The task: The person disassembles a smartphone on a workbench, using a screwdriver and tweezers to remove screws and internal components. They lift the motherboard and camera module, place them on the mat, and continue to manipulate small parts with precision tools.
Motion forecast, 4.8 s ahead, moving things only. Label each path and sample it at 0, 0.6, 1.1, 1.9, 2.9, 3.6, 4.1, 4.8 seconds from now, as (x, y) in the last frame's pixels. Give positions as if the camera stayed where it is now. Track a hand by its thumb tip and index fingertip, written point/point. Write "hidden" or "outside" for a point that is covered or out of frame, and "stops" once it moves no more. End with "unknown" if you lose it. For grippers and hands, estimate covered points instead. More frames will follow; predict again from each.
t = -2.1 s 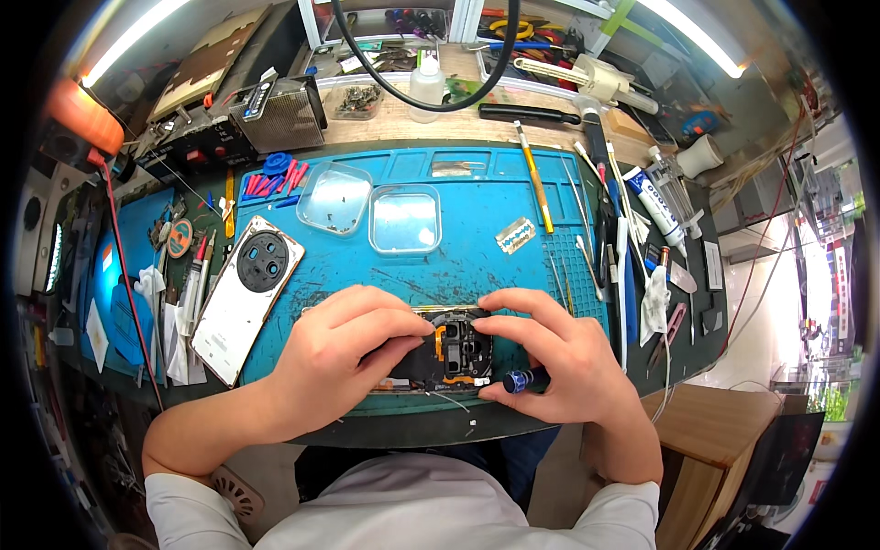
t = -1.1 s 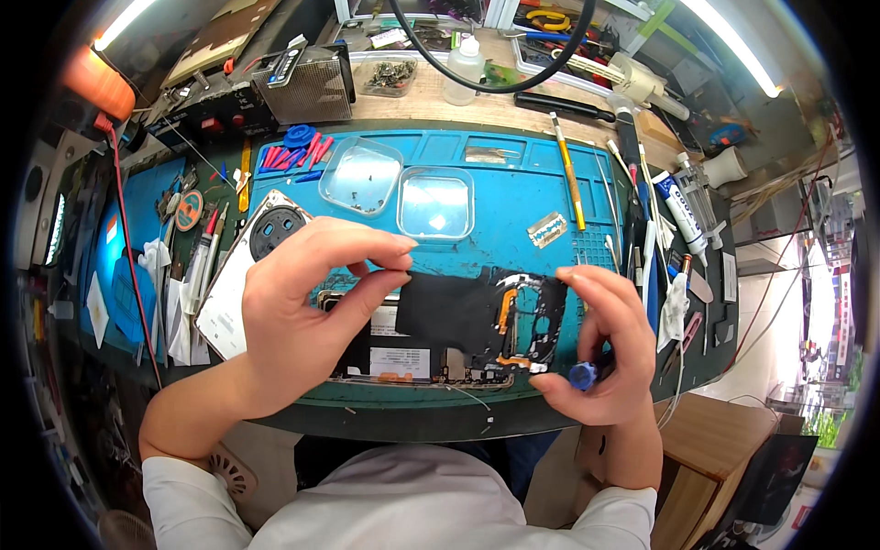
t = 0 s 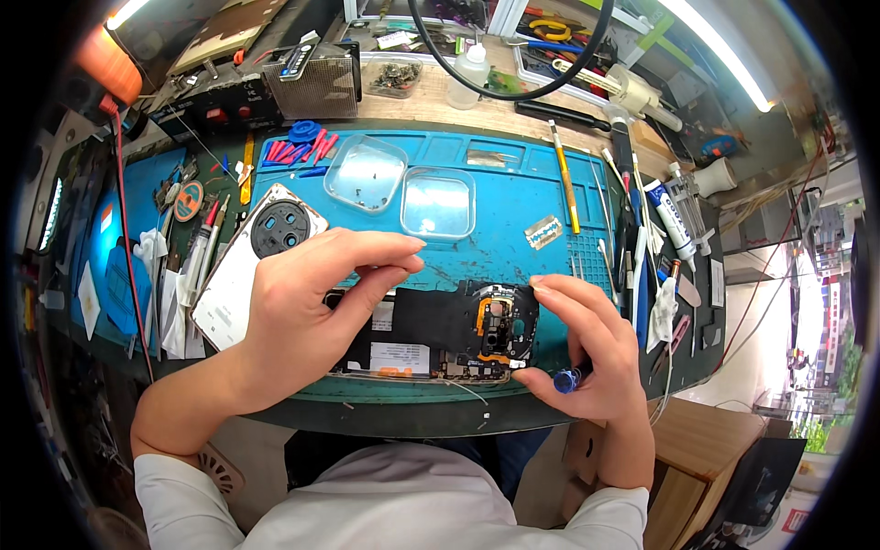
black motherboard cover with orange flex cable: (467, 324) (518, 270) (452, 337) stops
blue precision screwdriver: (572, 377) (618, 356) (547, 385) (540, 385) (539, 384) (538, 386) (535, 388) (532, 391)
left hand: (392, 277)/(409, 246) (390, 278)/(408, 255) (407, 305)/(425, 288) (395, 366)/(434, 342) (402, 364)/(447, 342) unknown
right hand: (522, 368)/(538, 293) (550, 347)/(585, 265) (509, 380)/(510, 311) (504, 385)/(505, 313) (506, 381)/(505, 313) (506, 383)/(504, 315) (505, 382)/(509, 318) (502, 385)/(505, 325)

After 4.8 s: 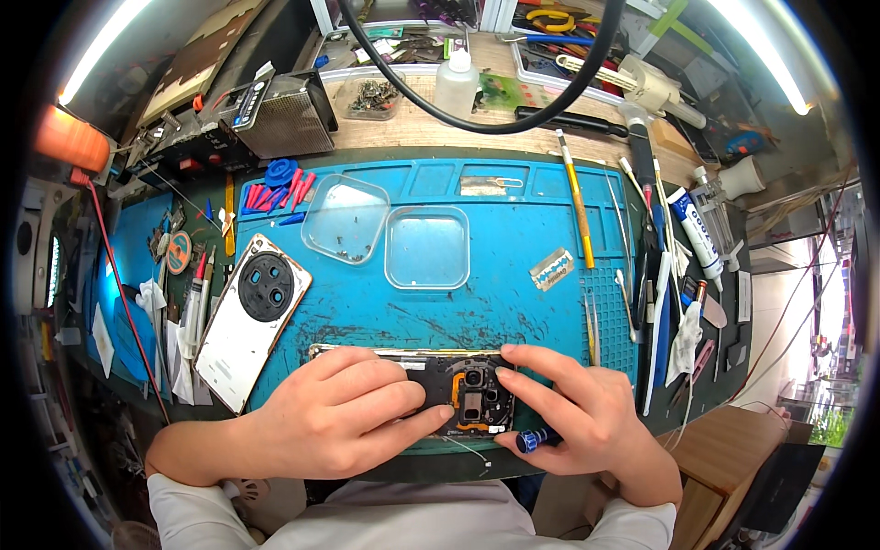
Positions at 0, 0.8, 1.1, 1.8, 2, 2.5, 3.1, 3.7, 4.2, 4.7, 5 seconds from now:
black motherboard cover with orange flex cable: (452, 393) (455, 395) (484, 361) (458, 391) (496, 369) (562, 285) (559, 283) (520, 267) stops
blue precision screwdriver: (536, 439) (538, 444) (586, 437) (559, 440) (623, 427) (638, 377) (638, 369) (680, 370) (474, 370) (524, 357) (469, 353)
left hand: (403, 428)/(443, 412) (390, 434)/(429, 424) (374, 400)/(397, 385) (363, 395)/(386, 357) (353, 361)/(381, 339) (383, 360)/(398, 343) (389, 361)/(401, 342) (390, 359)/(405, 332) (392, 366)/(403, 329) (386, 353)/(393, 298) (391, 356)/(395, 300)
right hand: (507, 429)/(508, 373) (506, 435)/(512, 378) (528, 422)/(569, 345) (518, 428)/(530, 369) (553, 429)/(572, 349) (641, 301)/(568, 312) (640, 293)/(574, 310) (726, 308)/(658, 281) (436, 377)/(546, 198) (504, 408)/(704, 89) (452, 463)/(654, 67)

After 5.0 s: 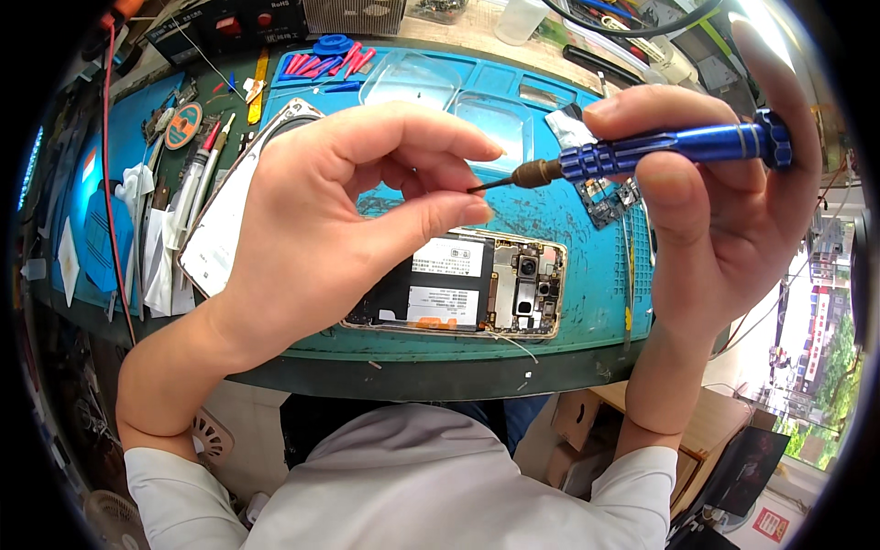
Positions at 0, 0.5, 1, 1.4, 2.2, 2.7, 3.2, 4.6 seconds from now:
blue precision screwdriver: (643, 153) (712, 184) (626, 218) (606, 233) (696, 208) (672, 183) (638, 203) (633, 213)
left hand: (464, 221)/(488, 153) (445, 214)/(469, 166) (438, 223)/(470, 176) (438, 227)/(470, 180) (431, 225)/(466, 186) (436, 227)/(466, 184) (453, 239)/(475, 193) (460, 233)/(487, 176)
right hand: (694, 212)/(749, 26) (669, 194)/(683, 116) (616, 200)/(609, 143) (620, 214)/(591, 154) (677, 167)/(678, 142) (699, 156)/(669, 84) (609, 227)/(687, 99) (638, 236)/(762, 108)

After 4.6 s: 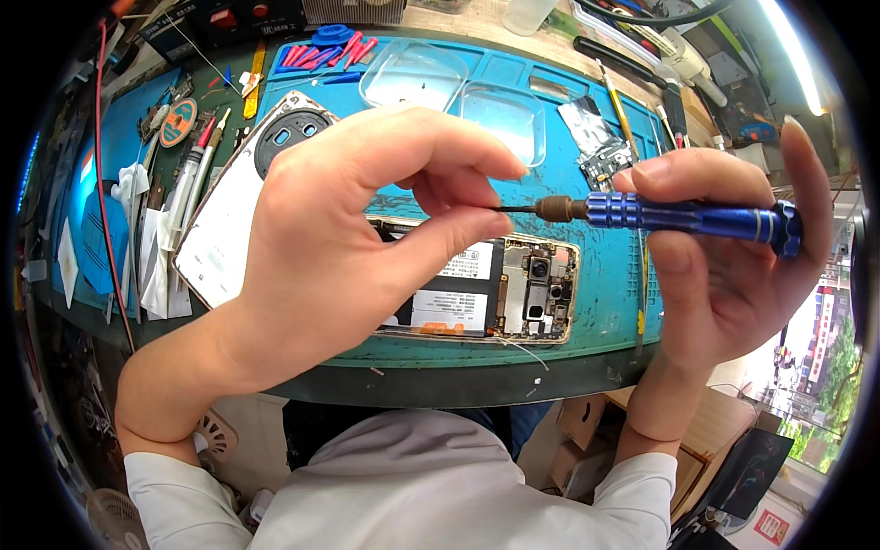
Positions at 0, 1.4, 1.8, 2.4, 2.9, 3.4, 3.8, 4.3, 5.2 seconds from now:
blue precision screwdriver: (657, 216) (729, 187) (752, 172) (665, 221) (668, 226) (662, 227) (674, 230) (680, 240) (628, 239)
left hand: (470, 233)/(499, 172) (464, 211)/(485, 165) (448, 214)/(478, 174) (463, 241)/(496, 190) (466, 235)/(493, 180) (473, 252)/(495, 189) (504, 241)/(509, 170) (508, 282)/(532, 191) (489, 279)/(521, 264)
right hand: (665, 242)/(787, 108) (774, 206)/(809, 109) (781, 167)/(799, 112) (640, 255)/(711, 100) (643, 259)/(721, 104) (618, 248)/(722, 116) (703, 263)/(775, 141) (702, 260)/(780, 122) (560, 273)/(634, 146)

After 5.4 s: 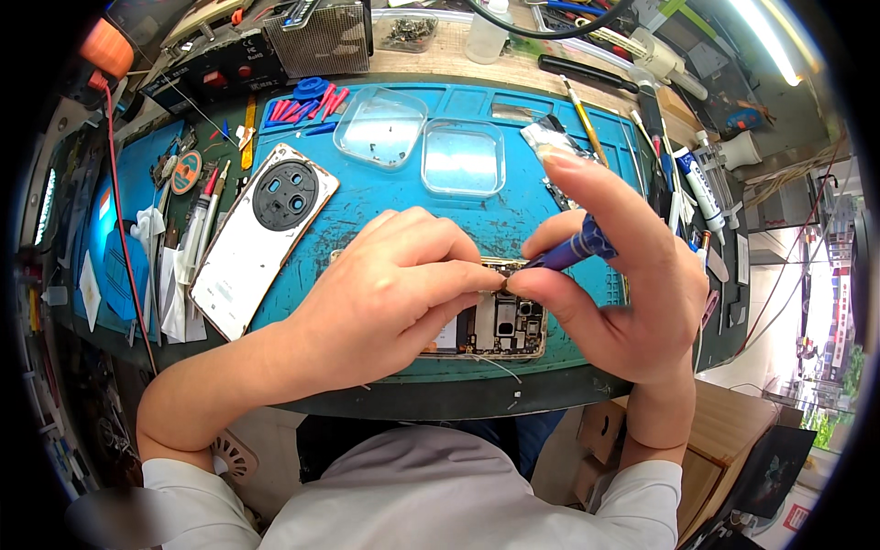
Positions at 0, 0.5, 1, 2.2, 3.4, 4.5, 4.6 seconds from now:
blue precision screwdriver: (567, 252) (545, 274) (533, 293) (534, 289) (532, 285) hidden hidden
left hand: (466, 302)/(487, 286) (484, 296)/(486, 283) (479, 297)/(484, 283) (466, 305)/(479, 287) (467, 301)/(479, 285) (415, 348)/(454, 249) (419, 342)/(455, 248)
right hand: (508, 292)/(550, 166) (503, 307)/(530, 214) (503, 328)/(503, 232) (509, 332)/(505, 225) (520, 305)/(511, 212) (632, 188)/(646, 172) (628, 190)/(642, 176)

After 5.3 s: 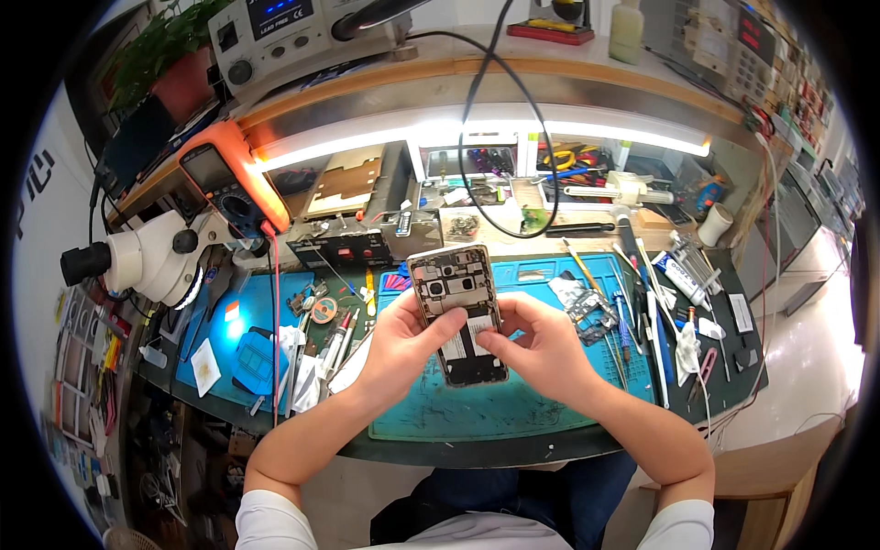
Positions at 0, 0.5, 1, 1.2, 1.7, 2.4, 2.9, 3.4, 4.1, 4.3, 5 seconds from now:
opened smartphone body: (461, 315) (458, 329) (457, 330) (456, 330) (455, 331) (453, 332) (452, 333) (454, 333) (451, 334) (451, 335) (506, 332)
left hand: (460, 319)/(462, 293) (455, 327)/(465, 312) (453, 330)/(463, 312) (452, 332)/(462, 314) (452, 333)/(462, 315) (457, 332)/(461, 313) (458, 334)/(456, 313) (456, 334)/(458, 315) (457, 337)/(455, 316) (458, 339)/(457, 317) (389, 301)/(428, 290)
right hand: (480, 341)/(479, 310) (480, 357)/(478, 324) (479, 357)/(478, 323) (479, 358)/(476, 324) (479, 359)/(476, 322) (476, 364)/(476, 325) (474, 366)/(474, 327) (476, 365)/(476, 325) (475, 367)/(473, 325) (480, 358)/(473, 326) (537, 321)/(518, 312)

